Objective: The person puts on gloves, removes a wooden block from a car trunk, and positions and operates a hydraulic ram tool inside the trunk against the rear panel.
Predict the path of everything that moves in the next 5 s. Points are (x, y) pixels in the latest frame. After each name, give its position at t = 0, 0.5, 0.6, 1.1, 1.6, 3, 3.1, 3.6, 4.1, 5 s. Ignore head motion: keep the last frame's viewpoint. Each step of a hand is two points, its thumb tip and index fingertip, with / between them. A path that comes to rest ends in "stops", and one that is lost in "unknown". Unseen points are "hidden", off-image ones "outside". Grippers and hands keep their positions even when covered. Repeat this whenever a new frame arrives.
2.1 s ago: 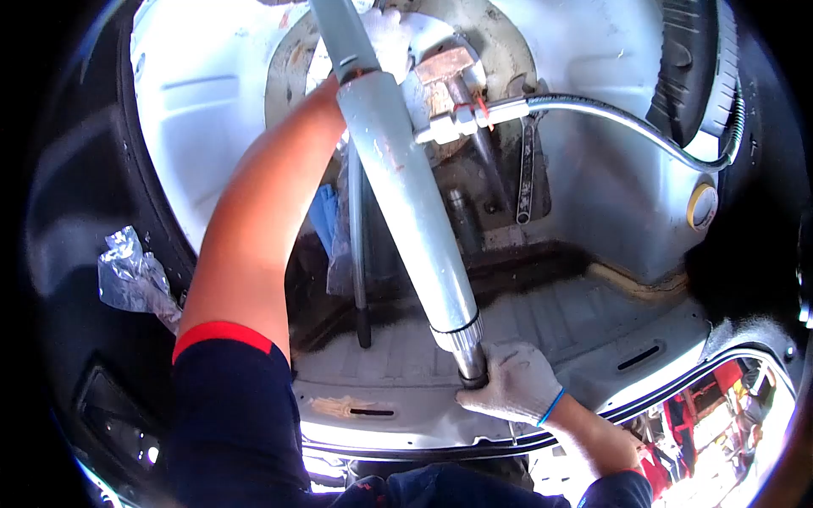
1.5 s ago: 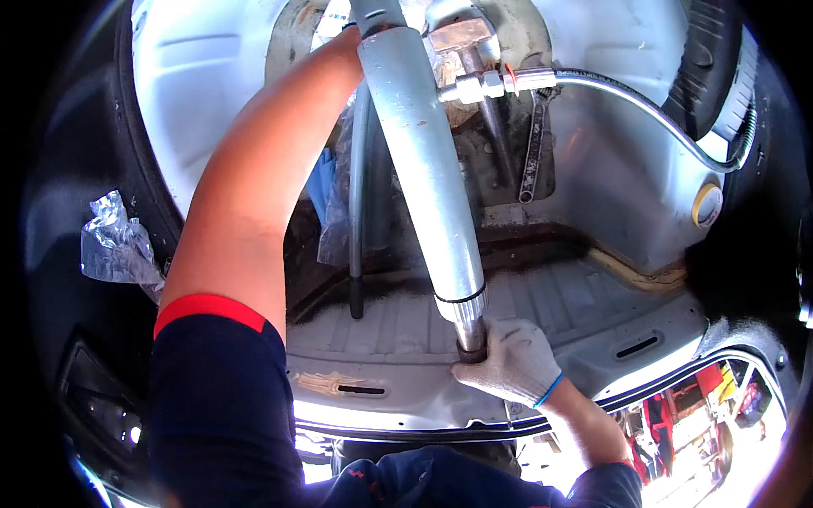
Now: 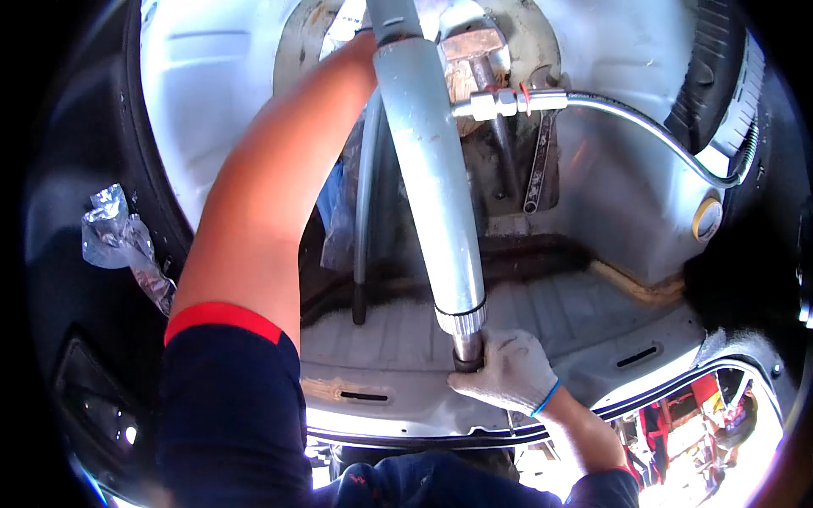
blue-grey hydraulic ram cylinder: (427, 152) (443, 190) (444, 193) (443, 194) (443, 196) (426, 197) (416, 200) (387, 203) (382, 205) (402, 178)
left hand: (431, 36)/(430, 13) (419, 107)/(414, 83) (416, 115)/(411, 90) (411, 131)/(406, 105) (405, 138)/(398, 111) (401, 151)/(394, 120) (401, 150)/(394, 118) (402, 148)/(397, 116) (404, 147)/(399, 113) (378, 142)/(357, 103)
right hand: (461, 375)/(478, 355) (452, 374)/(468, 349) (451, 374)/(467, 351) (454, 372)/(469, 352) (450, 372)/(467, 352) (420, 373)/(437, 358) (411, 373)/(430, 357) (395, 367)/(415, 357) (395, 366)/(414, 354) (386, 366)/(410, 361)

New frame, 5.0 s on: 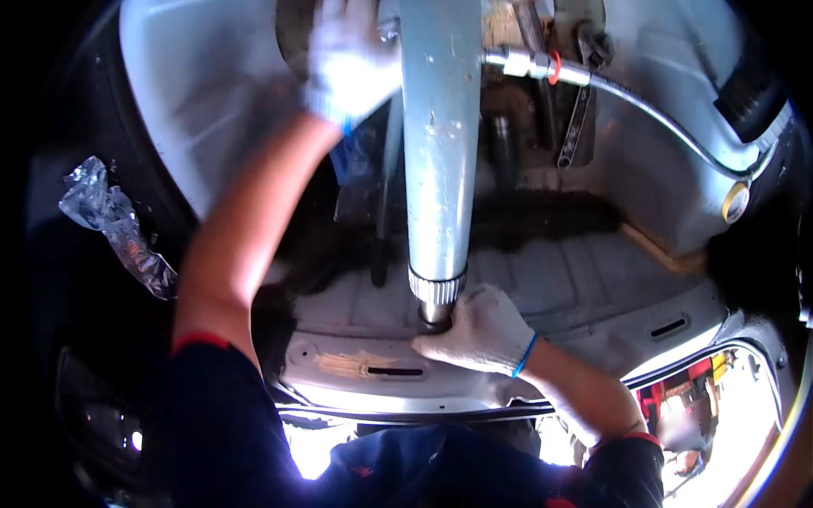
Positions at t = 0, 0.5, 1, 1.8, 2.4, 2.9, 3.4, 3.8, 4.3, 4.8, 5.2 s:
blue-grey hydraulic ram cylinder: (441, 121) (434, 101) (435, 104) (428, 106) (442, 99) (438, 101) (441, 99) (445, 101) (447, 152) (447, 174) (447, 196)
hydraulic hand pump with long lever: (390, 159) (375, 139) (374, 128) (385, 149) (385, 149) (385, 149) (385, 149) (385, 149) (323, 312) (384, 133) (397, 187)
left hand: (420, 76)/(394, 31) (392, 265)/(384, 270) (370, 269)/(368, 225) outside unknown
right hand: (424, 338)/(448, 330) (425, 351)/(447, 334) (424, 346)/(448, 327) (431, 346)/(450, 329) (429, 337)/(454, 321) (426, 337)/(438, 322) (430, 331)/(440, 321) (432, 323)/(441, 316) (430, 328)/(441, 316) (428, 329)/(442, 315) (426, 335)/(443, 316)

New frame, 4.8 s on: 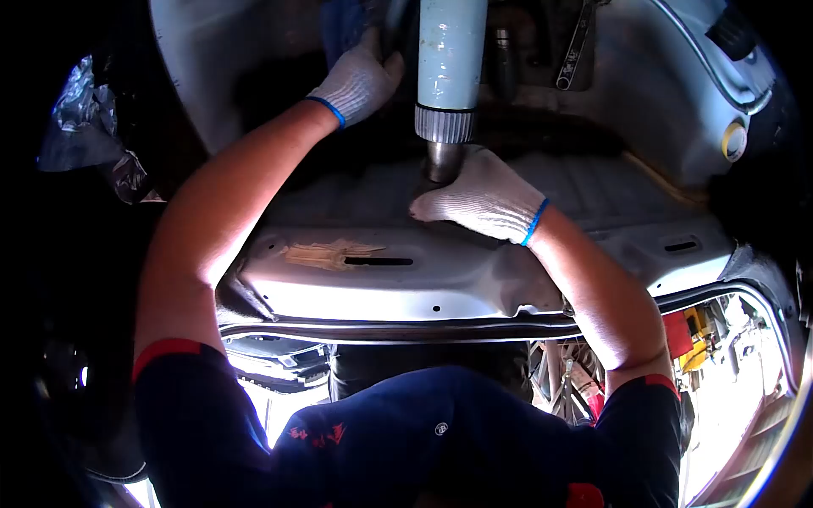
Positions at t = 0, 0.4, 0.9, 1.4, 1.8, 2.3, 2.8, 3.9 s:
blue-grey hydraulic ram cylinder: (452, 38) (454, 44) (452, 47) (457, 47) (448, 49) outside outside (449, 37)
hydraulic hand pump with long lever: (387, 19) (404, 23) hidden hidden hidden (387, 1) outside (372, 24)
left hand: (396, 57)/(376, 29) (463, 98)/(431, 60) (488, 109)/(479, 92) (489, 103)/(477, 80) (486, 111)/(453, 92) (403, 59)/(371, 40) (392, 31)/(387, 31) (387, 73)/(375, 79)
right hand: (422, 209)/(437, 197) (419, 214)/(438, 198) (443, 223)/(426, 181) (435, 220)/(428, 189) (422, 232)/(408, 209) stops

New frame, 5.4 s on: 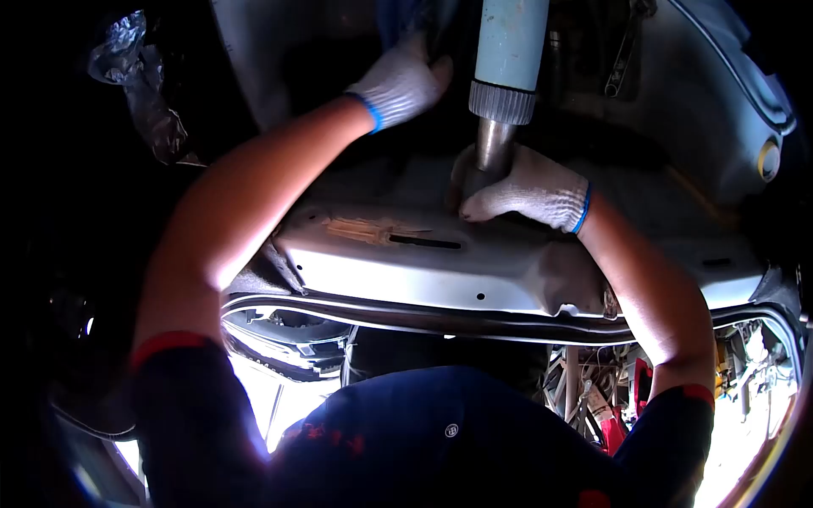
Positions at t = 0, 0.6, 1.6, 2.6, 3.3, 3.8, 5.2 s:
blue-grey hydraulic ram cylinder: (512, 36) (513, 36) (505, 47) (501, 56) (517, 60) (583, 36) outside
hydraulic hand pump with long lever: (426, 19) (440, 24) (432, 28) (439, 36) (461, 16) (474, 6) hidden
left hand: (446, 60)/(431, 49) (459, 64)/(441, 55) (442, 76)/(420, 36) (430, 71)/(420, 57) (461, 76)/(436, 40) (453, 70)/(435, 42) (540, 157)/(519, 148)
right hand: (471, 216)/(459, 192) (468, 215)/(464, 196) (469, 216)/(465, 198) (468, 216)/(468, 196) (476, 210)/(480, 184) (477, 180)/(468, 167) unknown

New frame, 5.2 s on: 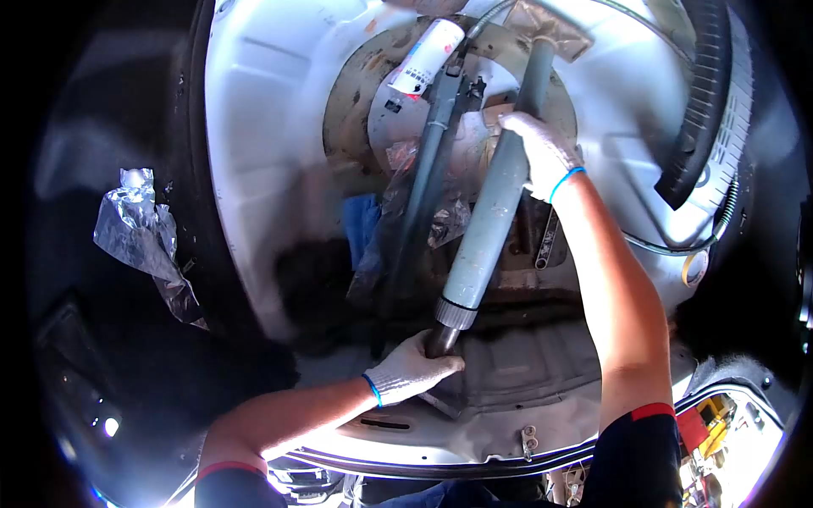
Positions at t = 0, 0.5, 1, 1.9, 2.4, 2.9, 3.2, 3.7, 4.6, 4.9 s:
blue-grey hydraulic ram cylinder: (499, 203) (476, 172) (432, 178) (423, 234) (420, 286) (428, 233) (427, 206) (434, 194) stops
hydraulic hand pump with long lever: (426, 178) (426, 178) (426, 178) hidden hidden hidden hidden hidden (385, 269) (395, 248)
left hand: (463, 365)/(451, 354) (441, 395)/(434, 393) (440, 374)/(428, 373) (442, 375)/(433, 377) (441, 365)/(445, 361) (443, 369)/(436, 373) (442, 374)/(431, 381) stops
right hand: (504, 113)/(501, 122) (448, 41)/(457, 52) (408, 84)/(428, 95) (438, 324)/(420, 305) (424, 412)/(426, 377) (462, 412)/(445, 375) (477, 237)/(474, 220) (469, 85)/(479, 70) (387, 228)/(386, 229) (394, 239)/(392, 232)

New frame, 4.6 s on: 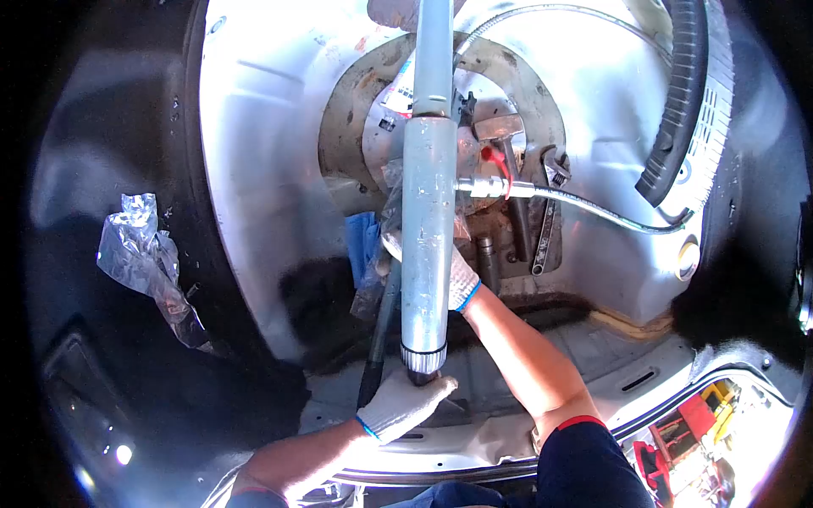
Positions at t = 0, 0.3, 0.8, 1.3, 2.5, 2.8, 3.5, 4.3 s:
blue-grey hydraulic ram cylinder: (428, 210) (429, 210) (430, 207) (425, 206) (422, 238) (424, 248) (423, 308) (420, 320)
hydraulic hand pump with long lever: (390, 286) (396, 264) (394, 285) hidden (510, 210) (508, 233) (548, 279) (538, 284)
right hand: (390, 247)/(389, 247) (394, 256)/(392, 249) (395, 261)/(393, 251) (398, 279)/(399, 262) (532, 297)/(535, 266) (540, 287)/(538, 285) (576, 312)/(552, 306) (544, 317)/(558, 290)

